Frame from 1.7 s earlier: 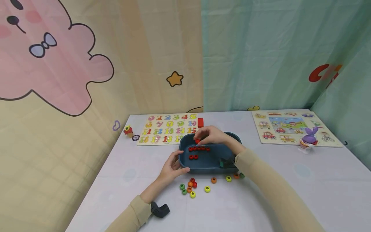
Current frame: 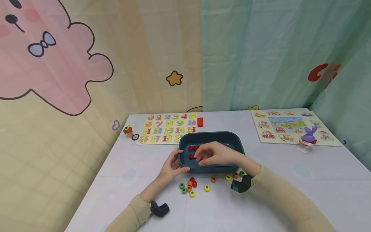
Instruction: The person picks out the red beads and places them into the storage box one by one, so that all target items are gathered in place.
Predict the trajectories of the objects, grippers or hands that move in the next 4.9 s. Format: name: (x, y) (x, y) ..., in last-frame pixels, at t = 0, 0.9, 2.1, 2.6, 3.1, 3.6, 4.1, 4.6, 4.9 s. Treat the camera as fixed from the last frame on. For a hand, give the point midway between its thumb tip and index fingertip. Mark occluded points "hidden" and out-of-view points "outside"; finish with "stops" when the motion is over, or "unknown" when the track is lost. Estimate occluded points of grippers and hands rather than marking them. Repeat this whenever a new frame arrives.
red bead: (194, 184) (194, 183) (202, 149) (205, 156) stops
right hand: (196, 162) (191, 185) (200, 150) (202, 155) (202, 152) (194, 171) (189, 181) (191, 183) (193, 184)

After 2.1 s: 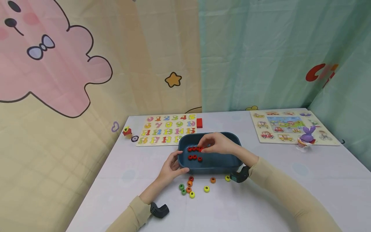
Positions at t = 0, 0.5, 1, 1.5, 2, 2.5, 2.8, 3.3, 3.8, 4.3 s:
red bead: (201, 150) (204, 156) stops
red bead: (191, 179) (191, 179) (191, 179) (191, 179) (191, 178) (193, 181) (196, 183) (207, 151) (208, 155) (209, 157)
right hand: (199, 150) (201, 155) (201, 152) (193, 172) (188, 182) (190, 184) (193, 185) (206, 153) (207, 155) (209, 155)

